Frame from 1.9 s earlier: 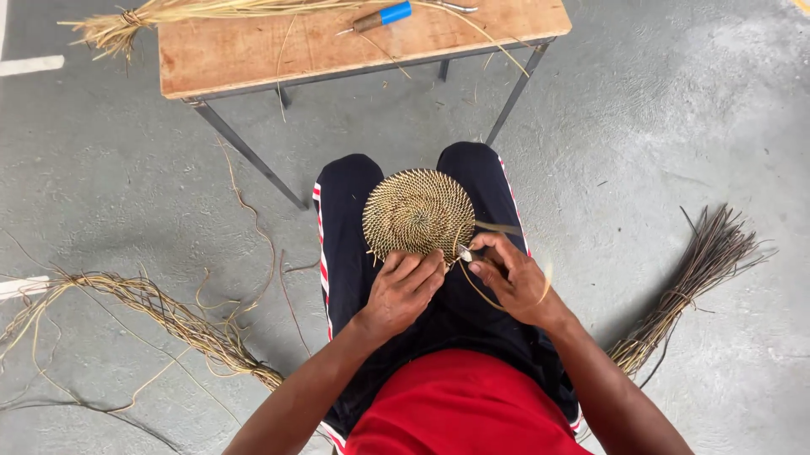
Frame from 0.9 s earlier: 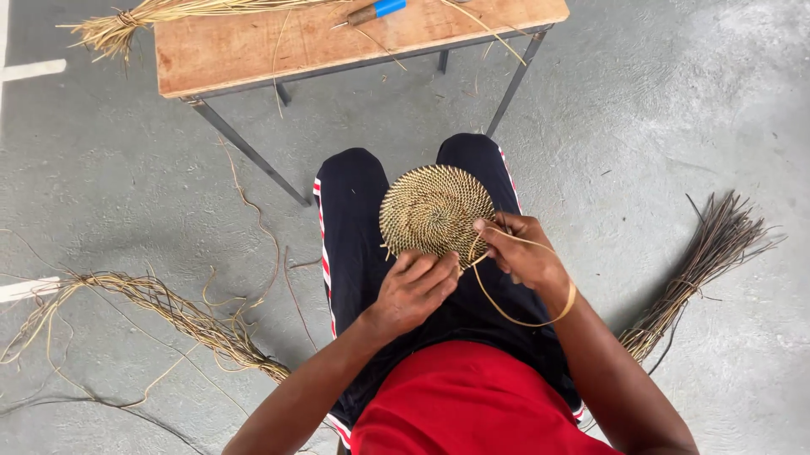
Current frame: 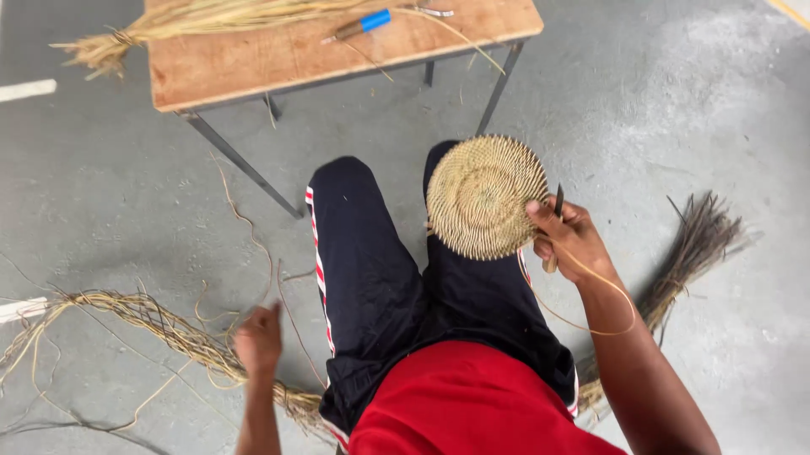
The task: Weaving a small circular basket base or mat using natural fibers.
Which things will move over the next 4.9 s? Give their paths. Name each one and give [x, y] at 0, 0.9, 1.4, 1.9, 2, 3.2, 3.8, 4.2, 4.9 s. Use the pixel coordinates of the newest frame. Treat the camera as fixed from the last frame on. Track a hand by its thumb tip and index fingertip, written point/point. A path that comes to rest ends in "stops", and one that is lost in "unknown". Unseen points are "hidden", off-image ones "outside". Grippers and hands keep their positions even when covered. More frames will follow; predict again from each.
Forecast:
round woven fiber mat: [486, 197] [435, 274] [433, 285] [432, 296] [430, 294] [426, 295] stops
small metal knife: [554, 230] [477, 241] [467, 246] [464, 257] [461, 250] [437, 335] [452, 259] [454, 257] [447, 262]
thin pale weaving strand: [607, 332] [469, 201] [448, 212] [441, 222] [428, 213] [424, 227] [426, 227] [432, 225] [425, 227]
left hand: [277, 307]/[271, 322] [397, 257]/[393, 255] [417, 243]/[417, 237] [412, 256]/[415, 250] [407, 257]/[410, 249] [399, 261]/[400, 252] [400, 267]/[404, 258] [410, 260]/[409, 253] [403, 257]/[403, 254]
right hand: [530, 207]/[545, 228] [453, 242]/[454, 228] [440, 247]/[437, 236] [437, 258]/[436, 247] [439, 259]/[438, 244] [424, 326]/[419, 315] [439, 262]/[437, 247] [433, 256]/[438, 248] [433, 264]/[435, 253]

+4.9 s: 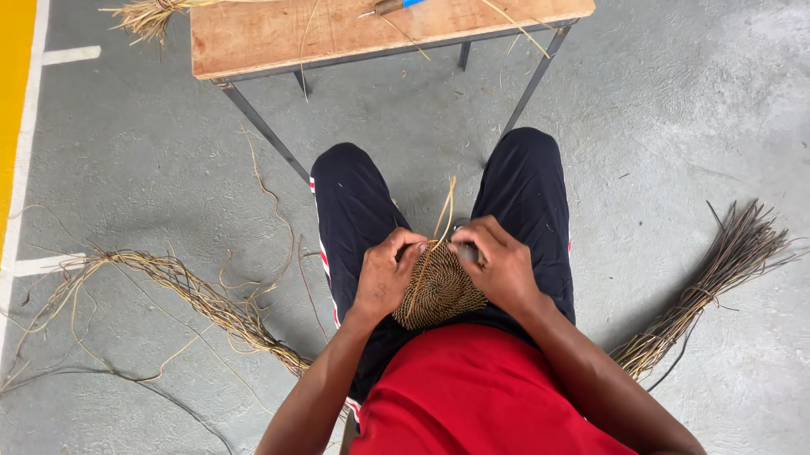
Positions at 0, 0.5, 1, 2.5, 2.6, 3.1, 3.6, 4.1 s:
small metal knife: [466, 252] [418, 346] [340, 445] [493, 214] [494, 212] [489, 203] [493, 211] [473, 233]
thin pale weaving strand: [445, 215] [427, 253] [404, 322] [492, 264] [495, 262] [493, 250] [491, 247] [463, 252]
right hand: [451, 253]/[453, 242] [420, 334]/[405, 325] [363, 437]/[349, 425] [459, 210]/[460, 201] [460, 210]/[461, 201] [464, 198]/[462, 201] [460, 203]/[458, 204] [444, 236]/[446, 235]

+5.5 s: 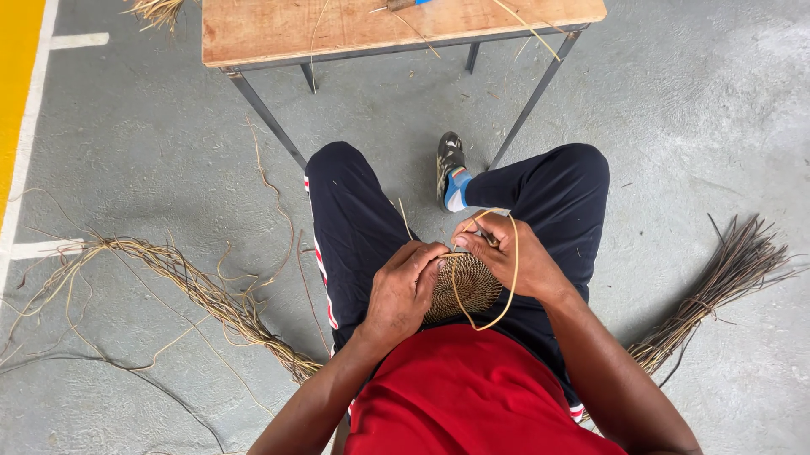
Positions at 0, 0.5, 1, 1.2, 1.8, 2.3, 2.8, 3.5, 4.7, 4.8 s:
small metal knife: [487, 238] [483, 243] [486, 239] [484, 240] [477, 233] [476, 230] [472, 230] [468, 236] [475, 232] [487, 214]
thin pale weaving strand: [515, 268] [503, 271] [499, 261] [508, 263] [482, 254] [477, 251] [476, 245] [470, 247] [500, 245] [494, 248]
left hand: [442, 262]/[444, 250] [440, 263]/[446, 250] [442, 263]/[443, 255] [442, 263]/[442, 255] [345, 230]/[344, 231] [320, 274]/[311, 271] [432, 254]/[433, 247] [435, 258]/[434, 252] [435, 253]/[435, 245] [433, 252]/[432, 244]

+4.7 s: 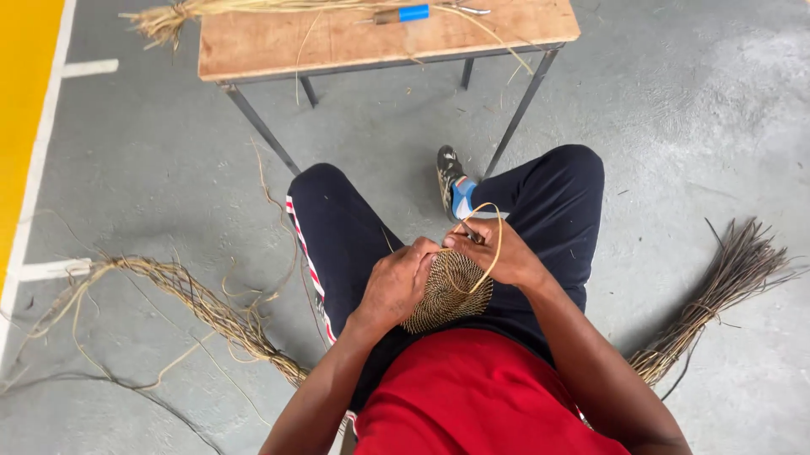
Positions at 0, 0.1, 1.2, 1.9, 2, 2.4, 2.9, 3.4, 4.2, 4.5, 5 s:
round woven fiber mat: [445, 291] [445, 289] [433, 256] [447, 285] [446, 287] [442, 269] [439, 276] [440, 277] [431, 253] [435, 237] [421, 240]
small metal knife: [472, 235] [482, 217] [443, 318] [439, 250] [438, 261] [479, 233] [463, 240] [462, 241] [406, 338] [396, 393] [510, 338]
thin pale weaving strand: [497, 246] [491, 250] [426, 166] [436, 164] [428, 170] [435, 202] [432, 212] [433, 213] [399, 274] [402, 291] [443, 297]
left hand: [433, 257]/[432, 249] [430, 256]/[429, 248] [405, 219]/[406, 211] [422, 234]/[420, 227] [423, 234]/[422, 227] [417, 238]/[420, 230] [425, 243]/[424, 233] [422, 240]/[422, 230] [401, 220]/[401, 217] [402, 194]/[402, 190] [396, 198]/[398, 194]
right hand: [448, 243]/[450, 246] [448, 239]/[448, 239] [444, 304]/[440, 302] [437, 245]/[440, 228] [441, 253]/[441, 240] [473, 240]/[477, 222] [445, 236]/[451, 229] [444, 241]/[449, 223] [403, 338]/[387, 333] [384, 380]/[379, 364] [458, 323]/[453, 334]

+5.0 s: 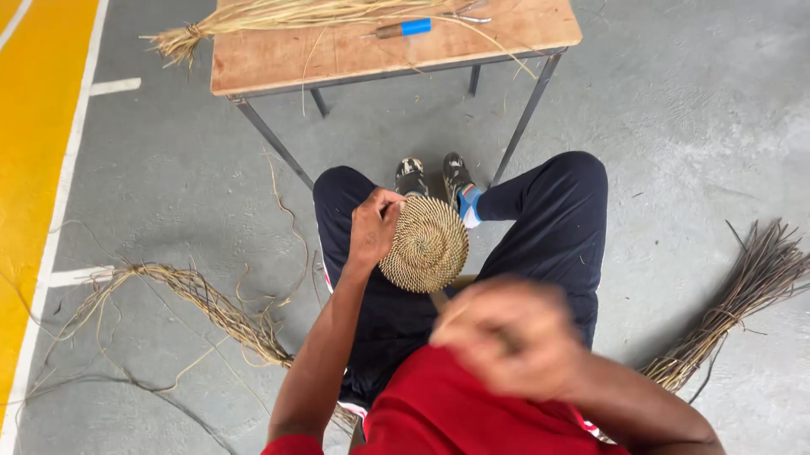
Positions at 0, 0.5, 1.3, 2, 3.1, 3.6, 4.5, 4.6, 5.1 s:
round woven fiber mat: [423, 244] [444, 288] [448, 291] [449, 294] [445, 291] stops
small metal knife: [506, 339] [510, 225] [490, 235] [471, 241] [530, 224] [547, 222] [441, 301] [439, 317] [438, 363]
thin pale weaving strand: [439, 298] [463, 272] [469, 271] [442, 256] [444, 224] [439, 221] [434, 231] [433, 233] [432, 277]
left hand: [398, 202]/[400, 199] [427, 252]/[429, 231] [433, 262]/[441, 248] [433, 262]/[437, 253] [431, 254]/[434, 245] [428, 254]/[432, 243] [421, 253]/[426, 242] stops
right hand: [455, 324]/[449, 335] [477, 214]/[474, 204] [461, 233]/[459, 227] [447, 243]/[442, 219] [505, 223]/[510, 197] [522, 219]/[526, 196] [443, 295]/[434, 285] [436, 314]/[425, 304] [434, 354]/[427, 354]

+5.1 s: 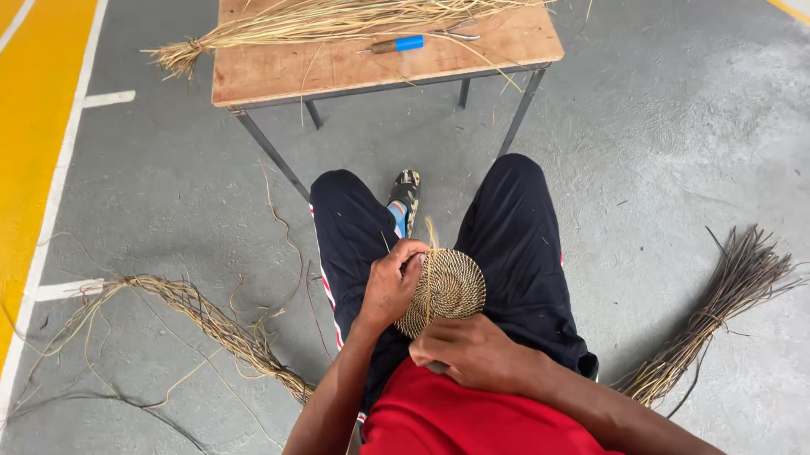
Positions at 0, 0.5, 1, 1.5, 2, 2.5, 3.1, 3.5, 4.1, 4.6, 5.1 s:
small metal knife: [437, 365] [474, 258] [471, 265] [473, 265] [473, 264] [460, 288] [478, 255] [470, 269] [479, 259] [500, 242] [535, 244]
thin pale weaving strand: [429, 281] [436, 289] [430, 294] [433, 297] [437, 297] [434, 295] [438, 293] [451, 294] stops
left hand: [418, 256]/[423, 246] [427, 259]/[428, 249] [424, 264]/[425, 255] [428, 263]/[426, 253] [428, 266]/[433, 257] [419, 260]/[425, 249] [425, 256]/[428, 245] [437, 258]/[439, 248] stops
right hand: [432, 357]/[426, 357] [448, 257]/[454, 248] [445, 258]/[452, 252] [447, 260]/[452, 252] [451, 256]/[458, 252] [441, 279]/[439, 268] [453, 254]/[453, 244] [452, 270]/[452, 252] [454, 258]/[455, 250] [475, 243]/[480, 233] [509, 240]/[511, 228]

